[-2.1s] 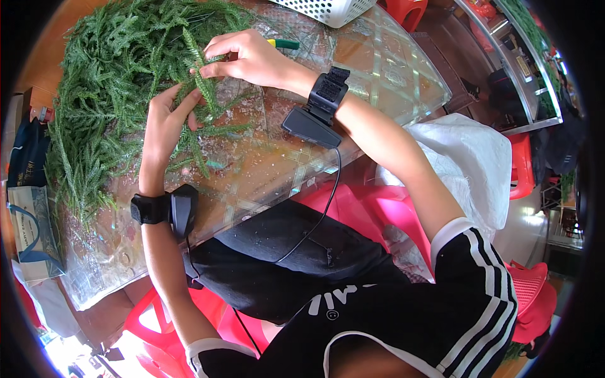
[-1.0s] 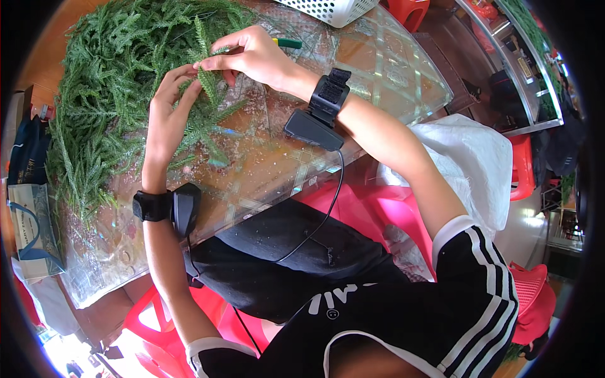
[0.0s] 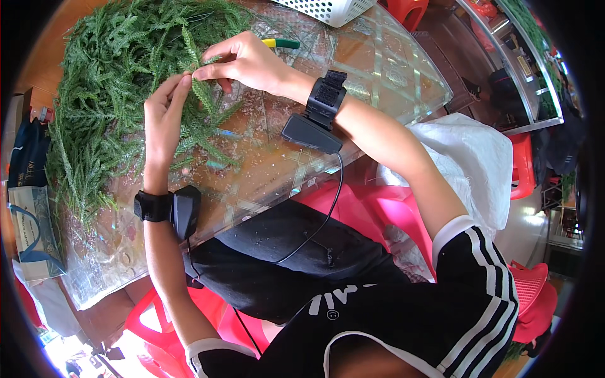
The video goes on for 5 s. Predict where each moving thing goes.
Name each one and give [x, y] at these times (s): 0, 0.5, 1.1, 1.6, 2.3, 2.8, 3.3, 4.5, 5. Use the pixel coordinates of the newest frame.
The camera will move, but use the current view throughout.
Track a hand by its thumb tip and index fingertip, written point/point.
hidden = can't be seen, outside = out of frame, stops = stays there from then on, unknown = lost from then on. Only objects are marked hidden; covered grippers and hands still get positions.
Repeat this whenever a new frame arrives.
green artificial pine branch: [199, 102] [201, 101] [207, 101] [200, 103] [196, 110] [199, 104] [199, 101] [201, 92] [205, 91]
left hand: [186, 78]/[191, 77] [195, 86]/[199, 88] [201, 90]/[198, 80] [187, 86]/[185, 79] [184, 85]/[181, 82] [184, 88]/[181, 83] [185, 94]/[182, 90] [189, 84]/[177, 84] [191, 83]/[187, 70]
right hand: [197, 75]/[204, 79] [200, 67]/[200, 70] [204, 64]/[202, 66] [200, 64]/[196, 62] [199, 111]/[188, 74] [210, 87]/[197, 71] [210, 89]/[196, 71] [217, 82]/[196, 54] [217, 83]/[203, 56]

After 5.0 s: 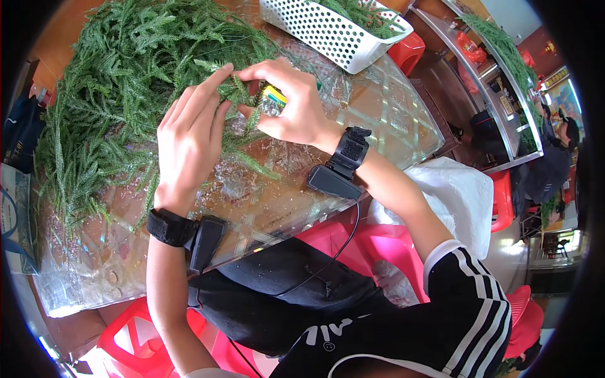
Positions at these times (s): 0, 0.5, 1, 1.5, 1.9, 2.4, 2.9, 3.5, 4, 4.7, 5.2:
left hand: [223, 104]/[224, 89] [218, 99]/[215, 92] [218, 102]/[213, 99] [216, 99]/[211, 102] [216, 102]/[216, 96] [210, 102]/[211, 93] [215, 103]/[212, 105] [217, 107]/[214, 105] [221, 112]/[217, 108] [227, 118]/[222, 114] [232, 120]/[228, 116]
right hand: [247, 109]/[243, 79] [239, 112]/[251, 55] [240, 110]/[238, 82] [245, 103]/[242, 75] [244, 106]/[240, 75] [238, 113]/[231, 83] [236, 115]/[237, 75] [244, 104]/[246, 84] [250, 96]/[244, 77] [242, 95]/[244, 82] [253, 86]/[255, 71]

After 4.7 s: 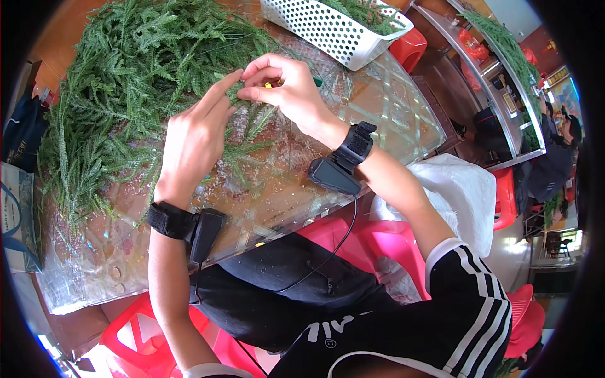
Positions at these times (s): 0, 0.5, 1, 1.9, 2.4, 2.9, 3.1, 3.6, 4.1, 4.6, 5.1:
green artificial pine branch: [241, 115] [247, 110] [250, 114] [235, 110] [232, 116] [230, 116] [227, 116] [227, 123] [243, 120] stops
left hand: [229, 114]/[224, 111] [234, 116]/[230, 112] [241, 124]/[231, 123] [223, 107]/[218, 107] [223, 100]/[216, 102] [221, 102]/[214, 104] [217, 102]/[210, 103] [217, 105]/[213, 100] [224, 109]/[239, 94] [221, 116]/[236, 94] [225, 113]/[227, 99]
right hand: [244, 92]/[245, 78] [255, 82]/[256, 68] [254, 88]/[255, 71] [232, 113]/[235, 82] [244, 102]/[240, 83] [242, 106]/[236, 87] [237, 107]/[234, 91] [236, 111]/[237, 110] [241, 105]/[237, 101] [241, 102]/[241, 99] [244, 108]/[255, 99]

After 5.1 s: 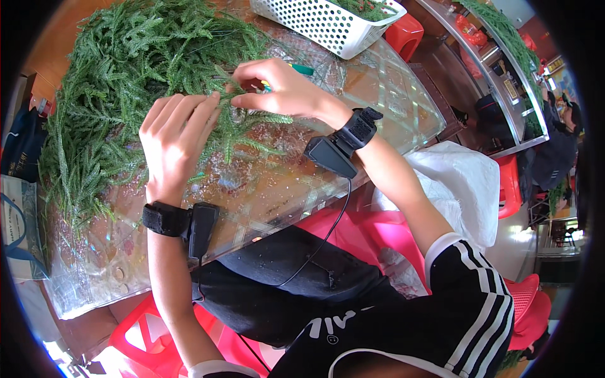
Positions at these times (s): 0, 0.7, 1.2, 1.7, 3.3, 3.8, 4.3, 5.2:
green artificial pine branch: [229, 115] [233, 119] [233, 123] [216, 112] [213, 113] [219, 113] stops
left hand: [214, 110]/[215, 96] [222, 117]/[217, 111] [222, 119]/[212, 119] [207, 91]/[202, 114] [216, 105]/[209, 101] [218, 107]/[211, 103] [220, 109]/[207, 102] [215, 101]/[209, 96]
right hand: [234, 104]/[245, 95] [237, 113]/[244, 108] [234, 112]/[224, 100] [231, 108]/[221, 96] [226, 97]/[228, 90] [230, 98]/[214, 79] [250, 92]/[225, 94] [230, 99]/[224, 84]

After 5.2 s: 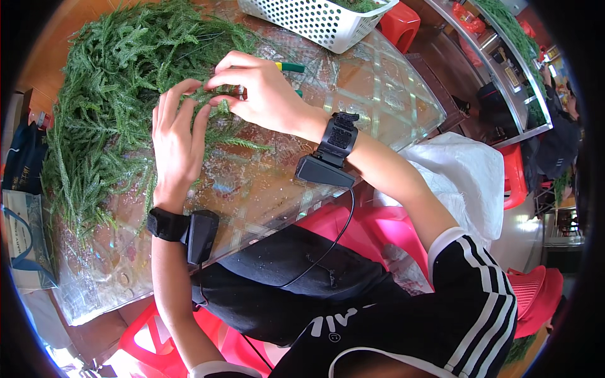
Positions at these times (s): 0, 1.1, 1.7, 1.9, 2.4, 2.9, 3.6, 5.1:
right hand: [220, 103]/[213, 88] [225, 105]/[224, 98] [224, 108]/[221, 97] [223, 104]/[219, 93] [225, 104]/[221, 97] [225, 106]/[228, 105] [224, 106]/[221, 101] [226, 106]/[230, 107]

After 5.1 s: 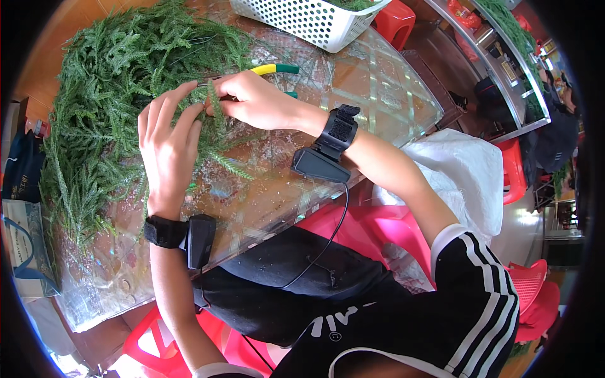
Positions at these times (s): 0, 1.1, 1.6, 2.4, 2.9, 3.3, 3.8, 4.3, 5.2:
green artificial pine branch: [210, 129] [208, 136] [211, 138] [203, 134] [197, 140] [196, 132] [196, 130] [198, 132] [200, 119]
left hand: [194, 120]/[195, 108] [199, 128]/[197, 109] [201, 130]/[203, 110] [200, 116]/[192, 130] [187, 115]/[177, 137] [191, 105]/[189, 123] [183, 104]/[185, 122] [184, 107]/[189, 123] [189, 106]/[194, 128]
right hand: [220, 110]/[225, 111] [222, 117]/[215, 114] [217, 120]/[211, 115] [225, 118]/[219, 116] [207, 136]/[220, 128] [207, 123]/[216, 115] [210, 120]/[214, 115] [215, 127]/[219, 121] [211, 100]/[203, 86]

